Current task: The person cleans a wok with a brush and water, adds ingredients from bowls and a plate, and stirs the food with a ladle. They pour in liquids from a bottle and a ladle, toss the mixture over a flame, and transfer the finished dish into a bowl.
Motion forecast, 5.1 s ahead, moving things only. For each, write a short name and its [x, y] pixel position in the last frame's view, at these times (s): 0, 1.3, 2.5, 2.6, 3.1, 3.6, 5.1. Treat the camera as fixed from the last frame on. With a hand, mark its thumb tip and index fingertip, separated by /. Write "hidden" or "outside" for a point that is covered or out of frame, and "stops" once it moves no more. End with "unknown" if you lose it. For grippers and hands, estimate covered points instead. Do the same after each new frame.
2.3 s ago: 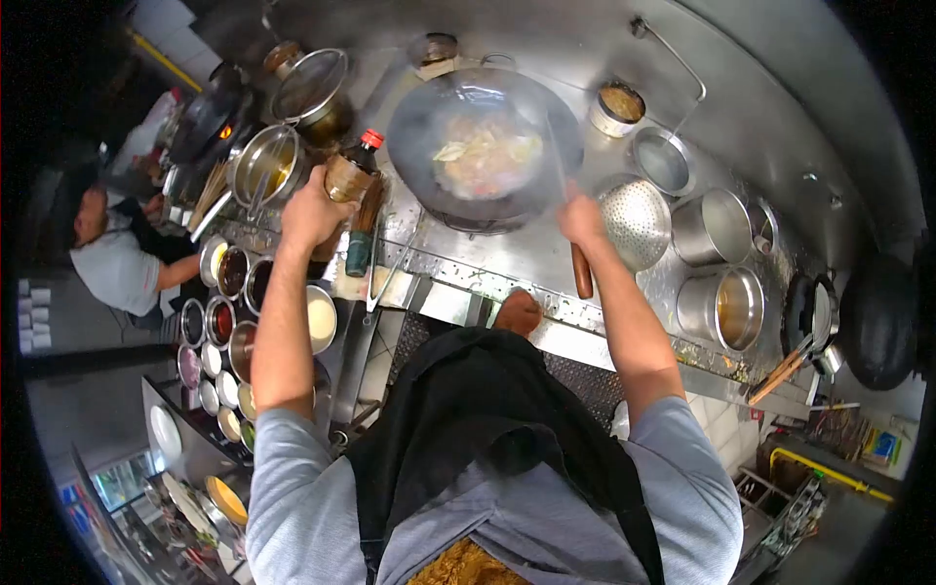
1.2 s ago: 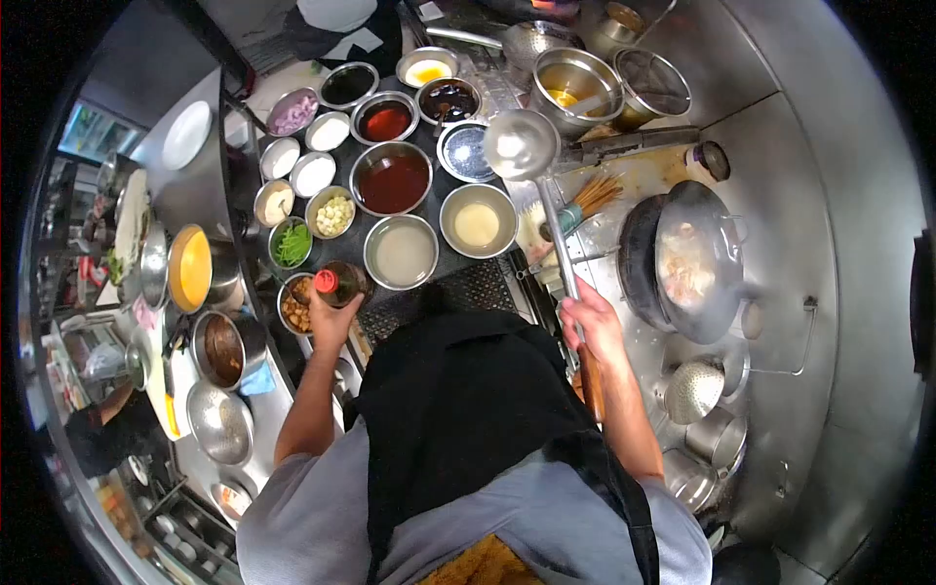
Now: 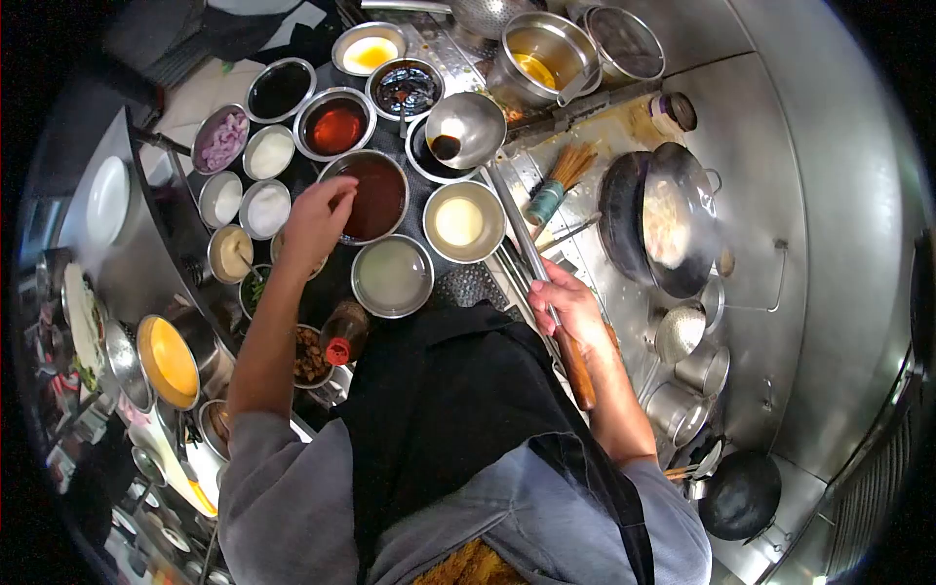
long steel ladle with wooden handle: [512, 216] [528, 215] [526, 220] [526, 220] [528, 223] [531, 225] [518, 207]
small metal spoon: [402, 116] [394, 99] [398, 101] [398, 101] [399, 87] [384, 90] [448, 129]
left hand: [349, 194]/[352, 177] [381, 99]/[385, 95] [367, 103]/[372, 98] [364, 105]/[369, 99] [362, 90]/[368, 86] [364, 84]/[368, 81] [431, 135]/[434, 126]

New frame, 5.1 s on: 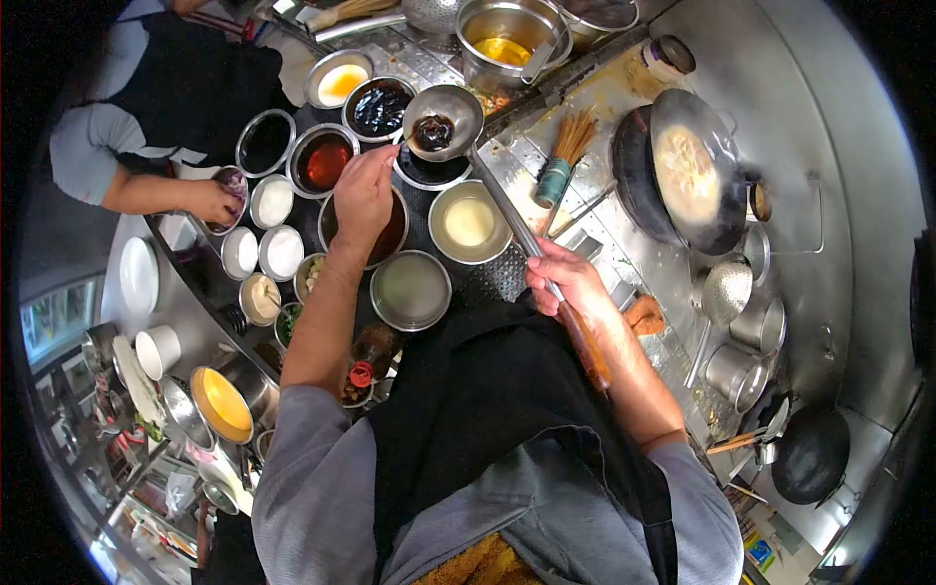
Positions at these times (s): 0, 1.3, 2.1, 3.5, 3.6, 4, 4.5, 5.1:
long steel ladle with wooden handle: [500, 200] [667, 264] [723, 241] [724, 239] [717, 249] [367, 313] [251, 256] [247, 251]
left hand: [394, 154]/[395, 145] [400, 148]/[402, 131] [636, 310]/[641, 304] [659, 331]/[661, 309] [658, 340]/[656, 299] [385, 429]/[368, 381] [279, 306]/[281, 297] [277, 296]/[279, 290]
right hand: [534, 257]/[522, 237] [678, 336]/[664, 309] [724, 258]/[718, 253] [698, 267]/[697, 254] [671, 287]/[666, 266] [578, 326]/[574, 301] [578, 366]/[576, 351] [579, 373]/[578, 357]

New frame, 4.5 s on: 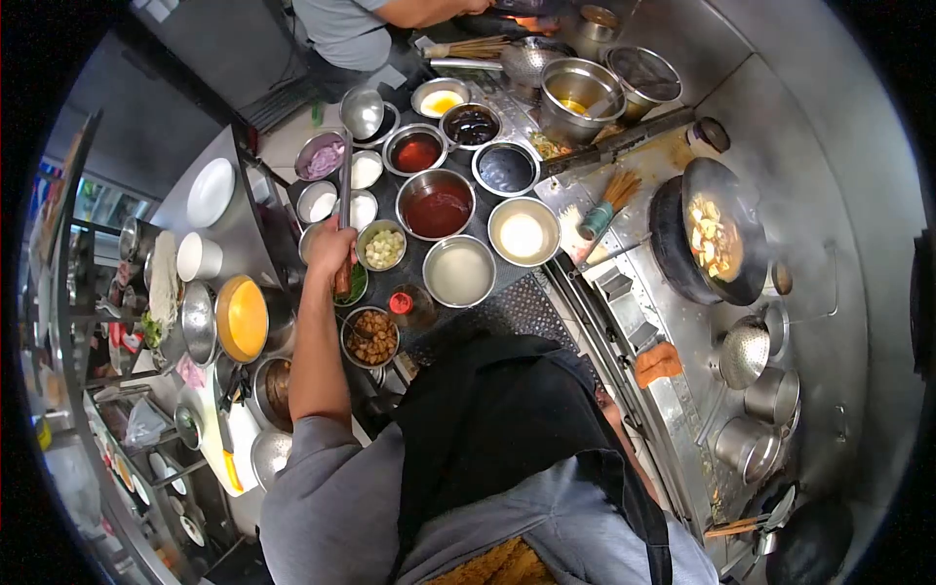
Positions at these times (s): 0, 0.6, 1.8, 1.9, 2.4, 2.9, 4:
long steel ladle with wooden handle: [347, 178] [345, 174] [679, 198] [713, 227] [716, 262] [703, 245] [704, 238]
left hand: [351, 228]/[355, 224] [353, 220]/[356, 217] [621, 268]/[629, 241] [667, 272]/[674, 254] [695, 283]/[691, 274] [688, 256]/[687, 248] [651, 233]/[670, 223]
right hand: [593, 402]/[593, 388] [594, 407]/[595, 392] [602, 413]/[606, 405] [609, 422]/[613, 413] [593, 475]/[592, 472] [605, 435]/[609, 431] [700, 265]/[697, 270]

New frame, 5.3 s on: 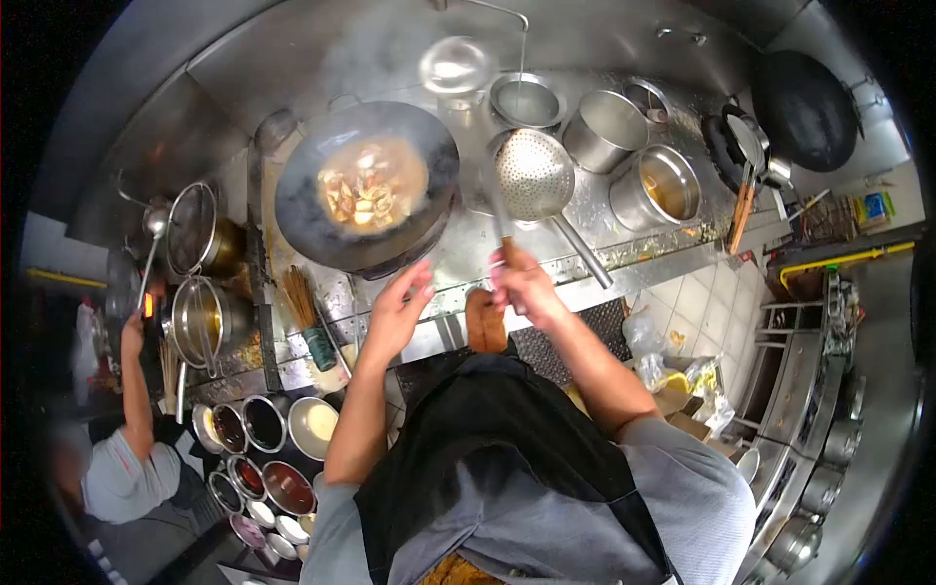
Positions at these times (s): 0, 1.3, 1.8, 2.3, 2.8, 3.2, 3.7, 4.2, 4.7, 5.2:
long steel ladle with wooden handle: [487, 168] [579, 130] [560, 171] [352, 468] [347, 497] [346, 493] [359, 494] [346, 482] [355, 485] [350, 497]
left hand: [430, 286]/[426, 258] [463, 384]/[457, 375] [485, 374]/[479, 362] [407, 514]/[374, 498] [398, 526]/[364, 519] [402, 527]/[365, 517] [410, 542]/[377, 527] [398, 521]/[361, 507] [404, 529]/[367, 512] [393, 548]/[361, 526]
right hand: [494, 267]/[494, 256] [591, 168]/[587, 170] [587, 255]/[582, 245] [442, 493]/[437, 489] [331, 423]/[335, 421] [336, 428]/[335, 426] [351, 419]/[344, 416] [345, 419]/[341, 415] stops

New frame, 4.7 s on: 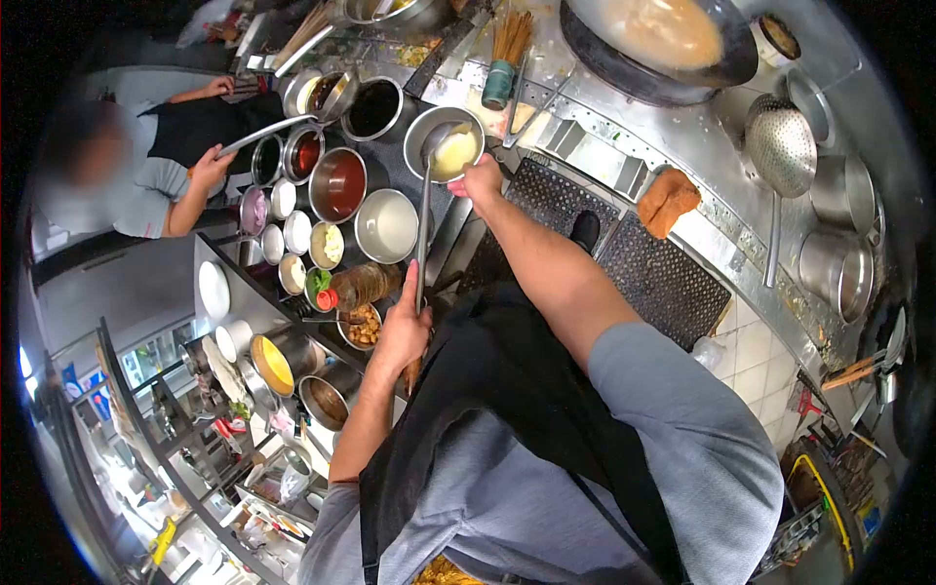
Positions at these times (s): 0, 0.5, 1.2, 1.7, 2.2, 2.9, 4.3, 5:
long steel ladle with wooden handle: [426, 219] [409, 225] [410, 213] [408, 223] [417, 229] [421, 224] [419, 229] [397, 230]
left hand: [425, 307]/[410, 256] [397, 316]/[388, 265] [413, 284]/[399, 245] [400, 289]/[392, 253] [417, 316]/[400, 274] [427, 294]/[405, 255] [399, 287]/[404, 262] [408, 308]/[390, 272]

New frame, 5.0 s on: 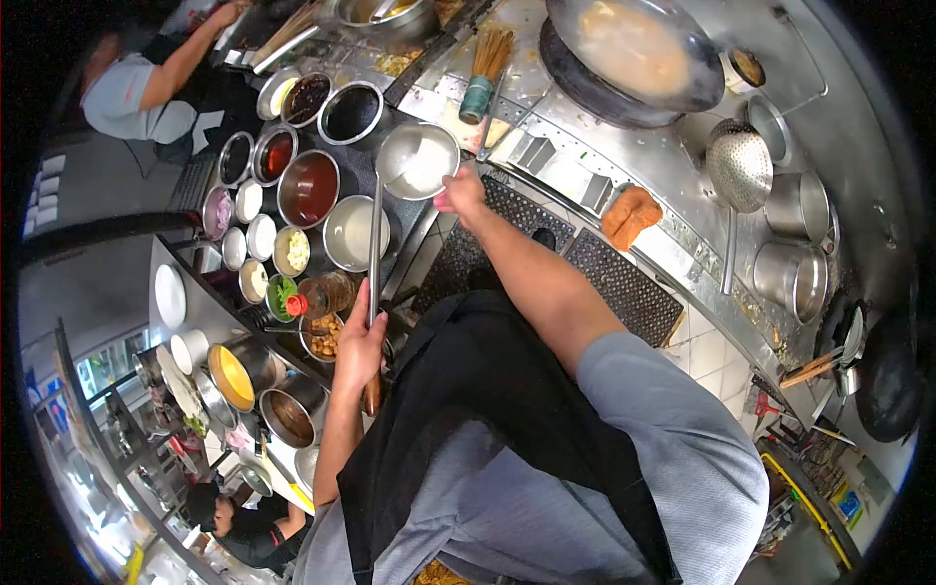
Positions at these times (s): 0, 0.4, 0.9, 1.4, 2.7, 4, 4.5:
long steel ladle with wooden handle: [376, 234] [391, 237] [366, 232] [383, 238] [588, 59] [591, 39] [591, 38]
steel bowl of pale starch slurry: [418, 161] [416, 161] [409, 158] [406, 160] [466, 115] stops
folded orange cloth: [632, 216] [632, 216] [632, 216] [632, 216] [634, 205] [714, 206] [692, 223]
left hand: [385, 314]/[366, 277] [381, 294]/[376, 269] [376, 314]/[356, 276] [378, 295]/[372, 266] [564, 103]/[559, 72] [564, 69]/[562, 48] [572, 53]/[572, 47]
right hand: [442, 174]/[445, 175] [443, 173]/[445, 175] [441, 167]/[443, 172] [440, 169]/[441, 174] [630, 208]/[647, 208] [741, 221]/[713, 186] [714, 226]/[689, 210]

